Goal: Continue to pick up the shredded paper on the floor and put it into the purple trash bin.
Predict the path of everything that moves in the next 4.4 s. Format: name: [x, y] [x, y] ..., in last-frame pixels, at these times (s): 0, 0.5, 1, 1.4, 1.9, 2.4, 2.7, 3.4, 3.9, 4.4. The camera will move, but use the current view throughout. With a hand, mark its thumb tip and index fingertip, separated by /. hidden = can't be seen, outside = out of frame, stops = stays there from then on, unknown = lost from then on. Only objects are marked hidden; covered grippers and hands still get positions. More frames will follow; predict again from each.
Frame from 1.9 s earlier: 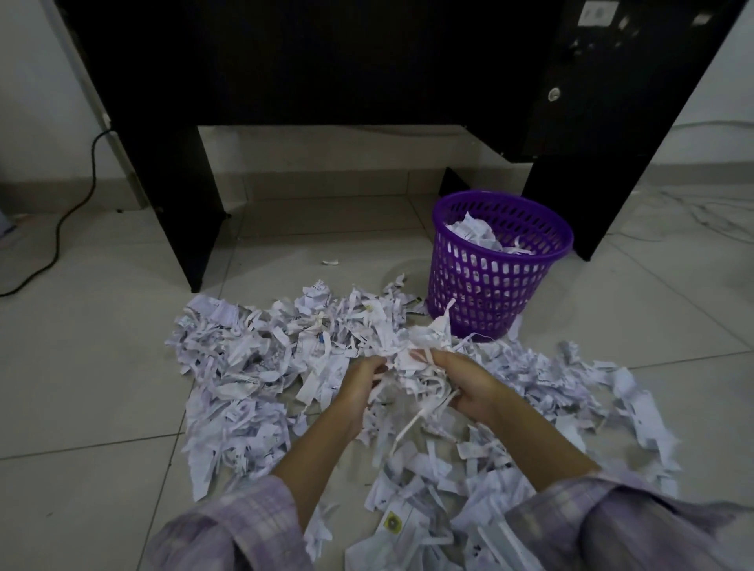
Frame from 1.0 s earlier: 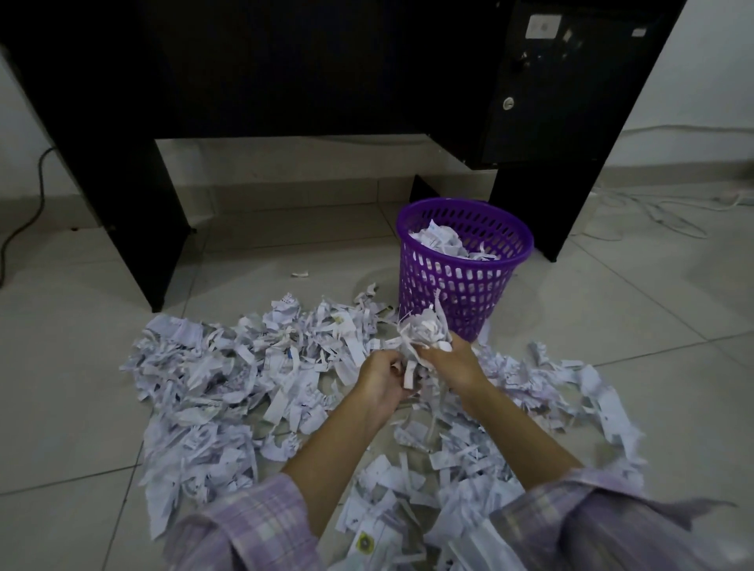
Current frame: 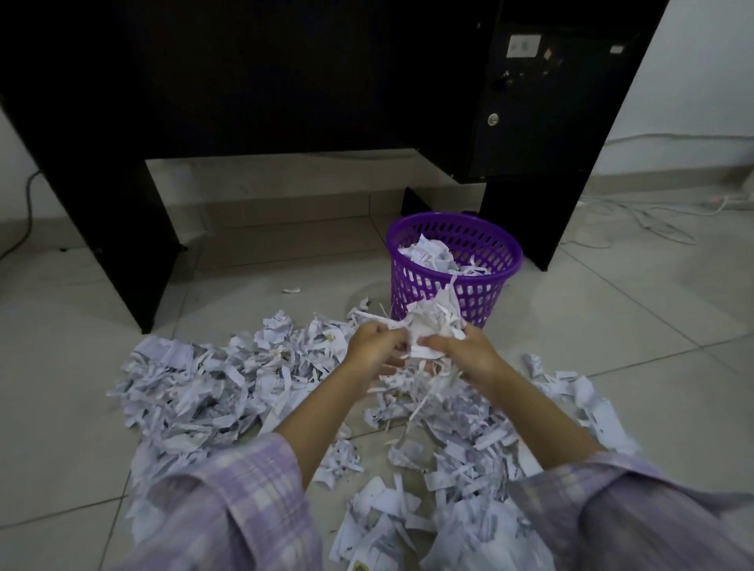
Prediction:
handful of shredded white paper: [430, 321] [457, 220] [433, 243] [432, 251] [432, 256] [429, 253] [430, 248] [440, 255] stops
left hand: [407, 336]/[398, 336] [429, 254]/[416, 247] [432, 277]/[424, 253] [438, 284]/[425, 251] [442, 286]/[427, 249] [440, 288]/[426, 250] [439, 286]/[424, 250] [423, 314]/[423, 317] [416, 448]/[412, 438] [397, 502]/[394, 487]
right hand: [418, 343]/[426, 326] [448, 227]/[460, 212] [431, 256]/[450, 229] [439, 263]/[436, 256] [440, 289]/[446, 297] [443, 284]/[432, 287] [431, 271]/[429, 263] [465, 281]/[457, 284] [460, 532]/[461, 458] outside/[419, 509]

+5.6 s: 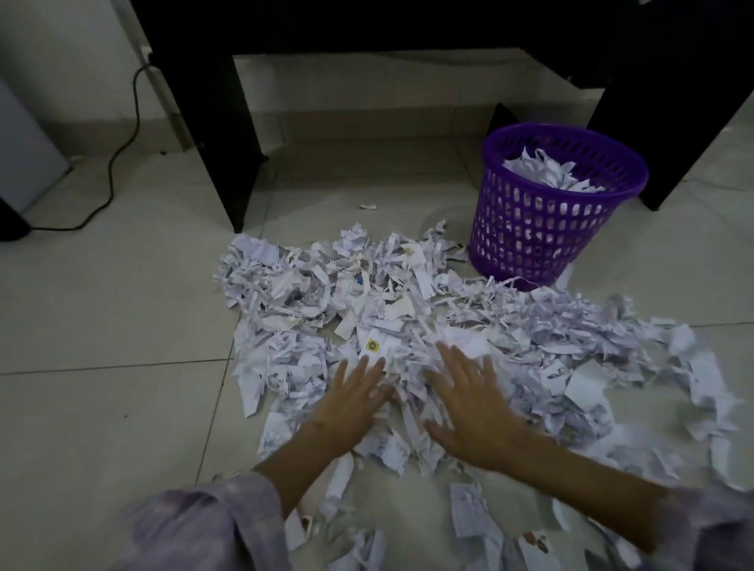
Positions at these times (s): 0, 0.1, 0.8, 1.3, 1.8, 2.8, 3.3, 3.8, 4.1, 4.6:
bunch of wide white paper scraps: hidden hidden hidden hidden [418, 360] [445, 331] [417, 281] [420, 288] [427, 285] [442, 301]
left hand: [376, 412]/[395, 371] [379, 418]/[393, 377] [370, 551]/[359, 468] [380, 399]/[363, 363] [399, 362]/[389, 331] [473, 365]/[428, 293] [422, 296]/[412, 287] [421, 283]/[414, 278] [432, 281]/[422, 274] [441, 299]/[435, 292]
right hand: [422, 417]/[428, 371] [417, 456]/[414, 407] [415, 546]/[398, 447] [400, 487]/[374, 473] [441, 381]/[442, 331] [428, 323]/[432, 307] [448, 370]/[448, 324] [458, 319]/[459, 301] [445, 339]/[446, 332] [457, 298]/[465, 298]

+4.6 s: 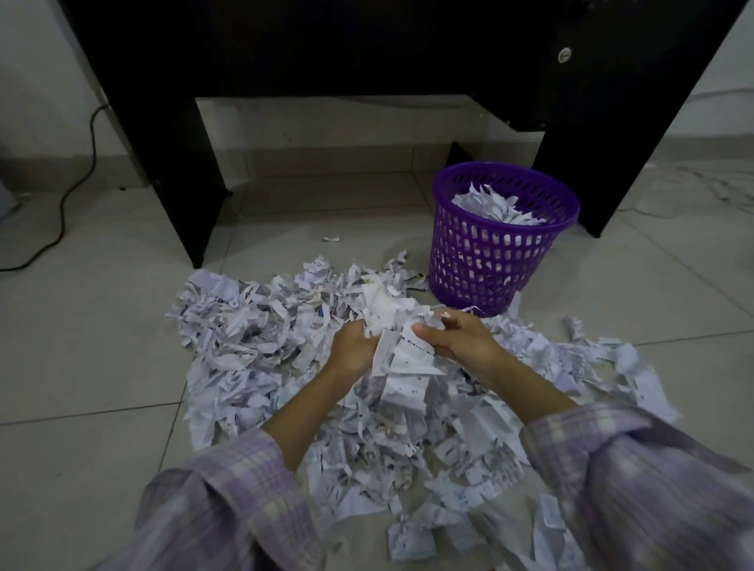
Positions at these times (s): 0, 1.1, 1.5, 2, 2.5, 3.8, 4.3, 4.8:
bunch of wide white paper scraps: [397, 332] [426, 281] [447, 246] [504, 198] [546, 217] [491, 264] [492, 249] [502, 235]
left hand: [395, 330]/[390, 323] [426, 284]/[416, 286] [450, 251]/[439, 256] [451, 181]/[505, 206] [475, 309]/[480, 308] [460, 288]/[472, 277] [466, 248]/[488, 254] [473, 253]/[500, 274]
right hand: [410, 330]/[420, 328] [435, 286]/[438, 275] [473, 254]/[454, 256] [496, 205]/[487, 203] [535, 225]/[532, 215] [488, 285]/[499, 250] [464, 284]/[486, 249] [493, 244]/[504, 233]

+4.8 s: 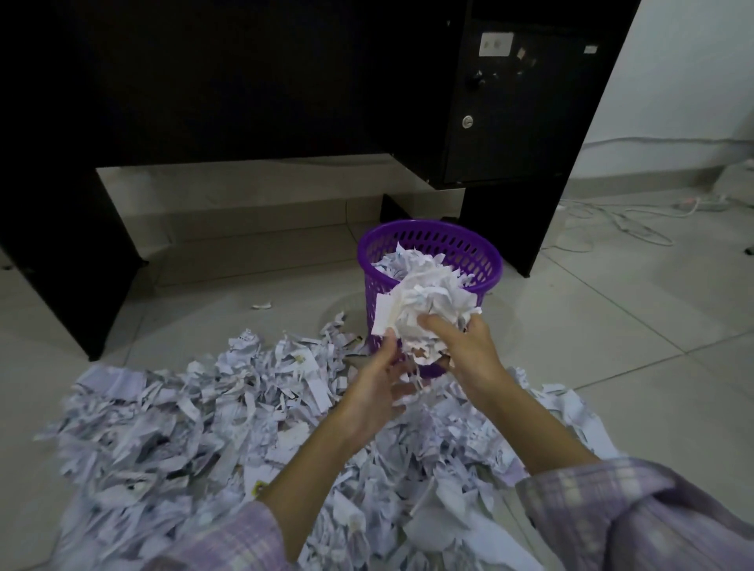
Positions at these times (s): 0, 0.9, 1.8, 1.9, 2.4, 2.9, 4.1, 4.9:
bunch of wide white paper scraps: [426, 307] [428, 306] [407, 244] [404, 252] [405, 263] [407, 255] [402, 267] [411, 273]
left hand: [397, 333]/[430, 348] [375, 330]/[384, 331] [410, 308]/[396, 269] [409, 310]/[395, 268] [399, 321]/[397, 265] [399, 318]/[399, 267] [399, 321]/[398, 266] [397, 302]/[396, 265]
right hand: [418, 319]/[429, 304] [422, 312]/[431, 300] [420, 267]/[420, 241] [417, 281]/[416, 256] [414, 293]/[414, 293] [403, 239]/[411, 225] [405, 298]/[423, 275] [406, 264]/[402, 261]

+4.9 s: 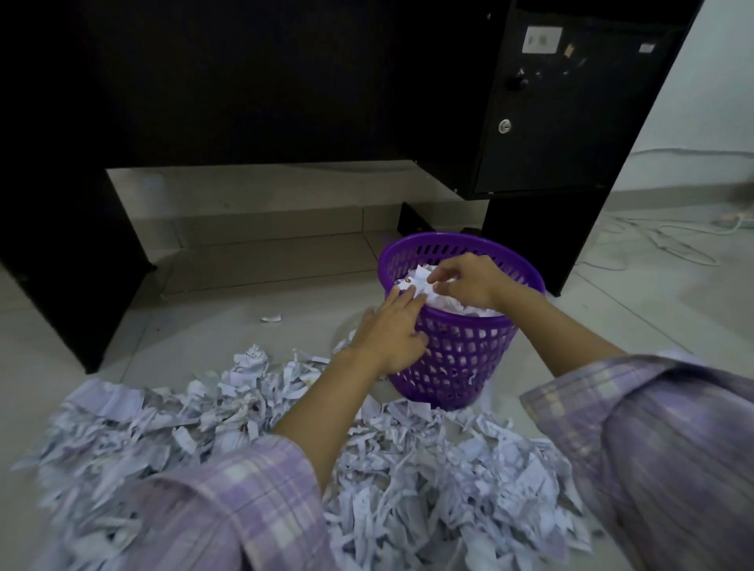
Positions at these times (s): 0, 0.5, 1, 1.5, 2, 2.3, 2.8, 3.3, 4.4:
handful of shredded white paper: hidden [351, 553] outside [308, 529] [296, 537] [306, 547] [327, 568] [337, 546] [363, 511]
left hand: [424, 331]/[422, 286] [340, 469]/[340, 445] outside/[291, 546] [321, 521]/[293, 499] [326, 526]/[302, 520] [317, 509]/[273, 496] [332, 498]/[320, 494] [351, 520]/[358, 505] [354, 475]/[344, 471]
right hand: [434, 285]/[429, 281] [372, 431]/[371, 413] outside/[335, 535] [310, 562]/[308, 525] outside/[308, 495] outside/[319, 472] [309, 566]/[323, 480] [334, 517]/[340, 471] [371, 484]/[354, 490]

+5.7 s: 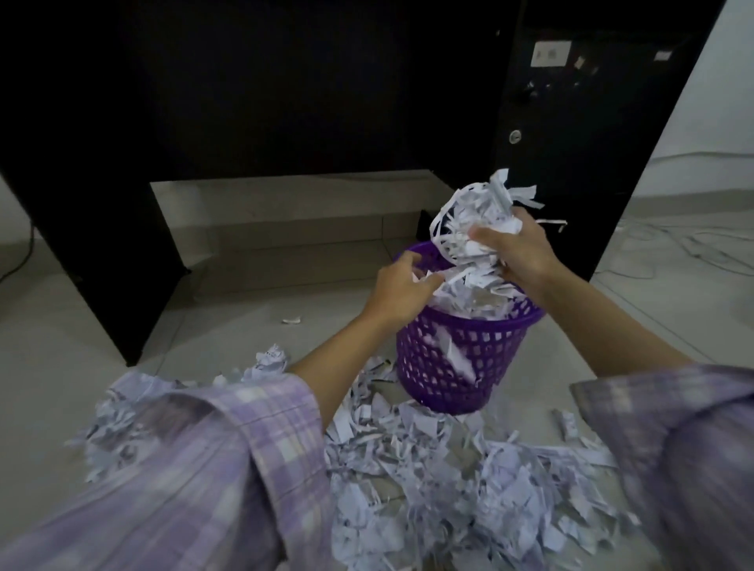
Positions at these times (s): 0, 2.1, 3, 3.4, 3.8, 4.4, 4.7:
handful of shredded white paper: [477, 230] [443, 287] [432, 279] [457, 287] stops
left hand: [442, 268]/[426, 257] [446, 294]/[436, 281] [437, 311]/[433, 283] [430, 284]/[425, 285] [328, 356]/[333, 351] outside/[145, 547] outside
right hand: [470, 229]/[483, 216] [458, 338]/[435, 319] [440, 314]/[442, 298] [451, 264]/[444, 260] [396, 334]/[390, 339] outside/[192, 554] outside/[167, 561]

